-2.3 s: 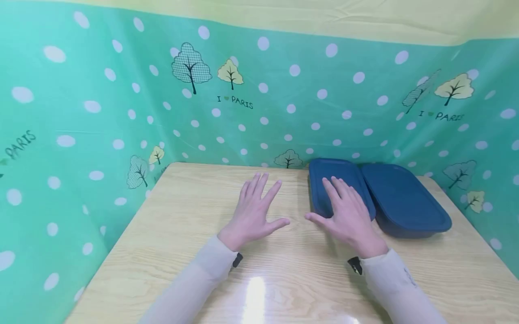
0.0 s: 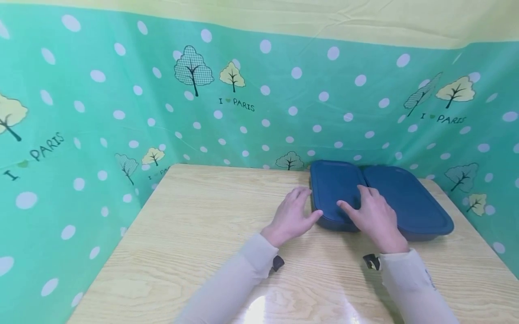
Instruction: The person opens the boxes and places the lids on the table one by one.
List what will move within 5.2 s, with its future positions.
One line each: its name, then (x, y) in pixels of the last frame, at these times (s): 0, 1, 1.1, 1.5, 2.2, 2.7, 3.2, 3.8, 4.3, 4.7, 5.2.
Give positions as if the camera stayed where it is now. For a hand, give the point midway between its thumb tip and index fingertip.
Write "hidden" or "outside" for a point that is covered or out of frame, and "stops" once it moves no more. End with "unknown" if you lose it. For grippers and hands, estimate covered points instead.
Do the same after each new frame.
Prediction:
right hand: (348, 196) (351, 199) (351, 200) (352, 202) (351, 203) (349, 203) (360, 200) (369, 210) (368, 210) (366, 207) (364, 204)

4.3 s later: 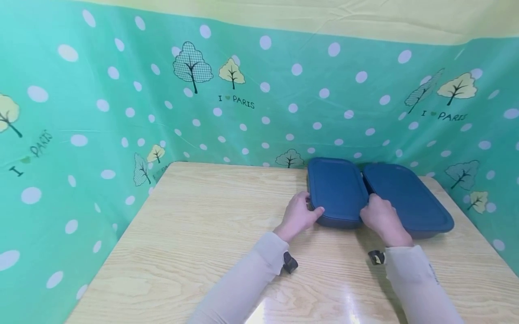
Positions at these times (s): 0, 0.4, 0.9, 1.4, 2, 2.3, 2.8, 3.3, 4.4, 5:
smaller dark blue lidded box: (337, 191) (335, 190) (334, 191) (333, 191) (332, 191) (332, 191) (330, 191) (328, 191) (324, 190) (322, 190)
left hand: (314, 202) (313, 202) (311, 202) (311, 202) (310, 202) (310, 202) (308, 201) (306, 200) (301, 200) (298, 200)
right hand: (368, 207) (366, 205) (364, 202) (365, 199) (364, 199) (364, 199) (362, 198) (360, 197) (355, 198) (351, 198)

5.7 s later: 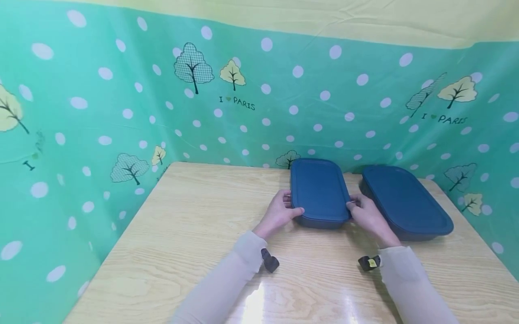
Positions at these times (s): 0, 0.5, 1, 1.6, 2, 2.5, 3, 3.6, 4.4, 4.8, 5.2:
smaller dark blue lidded box: (319, 192) (317, 192) (314, 192) (311, 191) (309, 192) (306, 192) (304, 192) (301, 191) (299, 191) stops
left hand: (296, 201) (292, 202) (291, 202) (287, 202) (285, 202) (281, 202) (278, 202) (276, 201) (273, 201) stops
right hand: (349, 200) (345, 200) (343, 200) (340, 200) (338, 200) (333, 200) (331, 199) (328, 199) (325, 199) stops

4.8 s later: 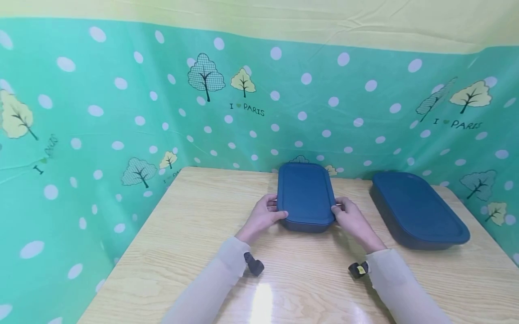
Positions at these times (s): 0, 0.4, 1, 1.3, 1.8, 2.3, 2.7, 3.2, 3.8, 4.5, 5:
smaller dark blue lidded box: (306, 195) (304, 195) (302, 195) (300, 195) (297, 195) (295, 195) (293, 196) (292, 195) (288, 195) (287, 195) (284, 195)
left hand: (279, 205) (277, 206) (276, 206) (274, 206) (271, 206) (269, 205) (267, 206) (266, 206) (263, 206) (260, 205) (258, 205)
right hand: (333, 204) (331, 204) (330, 203) (328, 204) (324, 204) (322, 203) (319, 204) (318, 203) (315, 203) (312, 203) (309, 203)

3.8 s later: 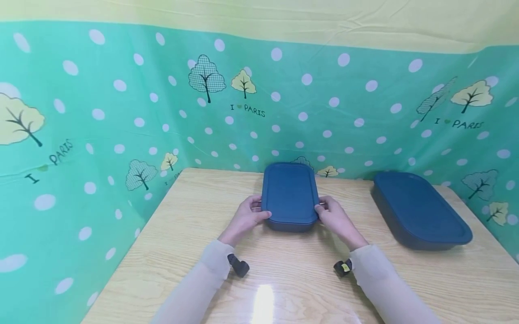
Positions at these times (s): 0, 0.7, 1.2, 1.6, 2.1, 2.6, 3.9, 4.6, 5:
smaller dark blue lidded box: (289, 195) (288, 196) (285, 195) (283, 195) (281, 196) (279, 195) (276, 195) stops
left hand: (264, 207) (261, 206) (259, 206) (257, 206) (254, 206) (252, 207) (250, 206) (247, 205) (245, 204)
right hand: (316, 204) (313, 203) (310, 204) (308, 203) (306, 203) (304, 203) (300, 202) stops

